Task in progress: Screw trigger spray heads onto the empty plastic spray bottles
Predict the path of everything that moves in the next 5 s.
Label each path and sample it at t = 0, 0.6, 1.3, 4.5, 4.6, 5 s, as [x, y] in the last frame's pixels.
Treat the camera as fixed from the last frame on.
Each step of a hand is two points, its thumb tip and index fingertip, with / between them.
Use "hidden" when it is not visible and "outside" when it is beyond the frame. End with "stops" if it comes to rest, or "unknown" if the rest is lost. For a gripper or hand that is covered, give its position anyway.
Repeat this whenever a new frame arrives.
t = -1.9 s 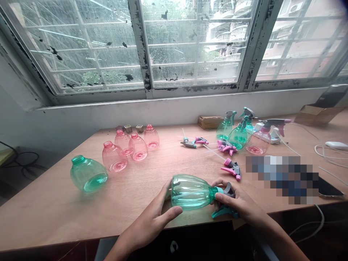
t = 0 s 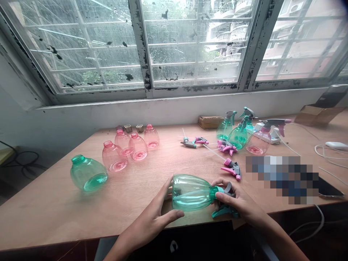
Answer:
green translucent plastic bottle: [192, 193] [191, 192] [188, 193] [177, 201] stops
gray and teal trigger spray head: [227, 198] [226, 198] [225, 199] [217, 213] [217, 213] [215, 211]
left hand: [182, 211]/[173, 176] [180, 209]/[171, 174] [167, 189]/[171, 173] [172, 226]/[158, 178] [175, 218]/[158, 177] [178, 221]/[157, 179]
right hand: [215, 193]/[212, 188] [214, 193]/[212, 191] [211, 197]/[210, 194] [205, 206]/[202, 207] unknown

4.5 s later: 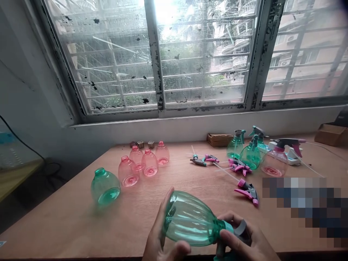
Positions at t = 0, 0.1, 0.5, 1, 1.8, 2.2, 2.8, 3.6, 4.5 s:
green translucent plastic bottle: [191, 219] [190, 218] [192, 220] [195, 210] [188, 199] [190, 201] [189, 201] [193, 201] [192, 200]
gray and teal trigger spray head: [235, 239] [235, 238] [232, 237] [233, 228] [224, 219] [228, 219] [224, 220] [229, 216] [227, 220]
left hand: [188, 245]/[171, 193] [189, 237]/[171, 192] [193, 242]/[171, 194] [189, 232]/[176, 199] [181, 215]/[173, 197] [188, 209]/[178, 197] [183, 210]/[174, 194] [180, 206]/[179, 197] [186, 212]/[178, 196]

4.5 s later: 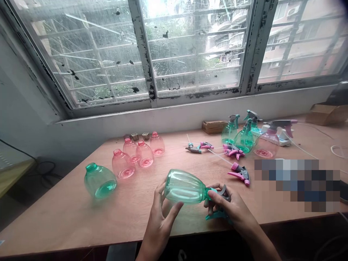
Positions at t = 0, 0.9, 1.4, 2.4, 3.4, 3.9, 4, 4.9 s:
left hand: [179, 199]/[172, 185] [179, 201]/[171, 188] [179, 198]/[172, 180] [174, 193]/[170, 180] [176, 196]/[169, 182] [173, 196]/[168, 185] stops
right hand: [208, 191]/[207, 194] [209, 192]/[207, 193] [210, 192]/[208, 188] [204, 202]/[204, 198] [207, 196]/[207, 192] [205, 200]/[205, 196] [204, 201]/[204, 197] [207, 199]/[207, 194]

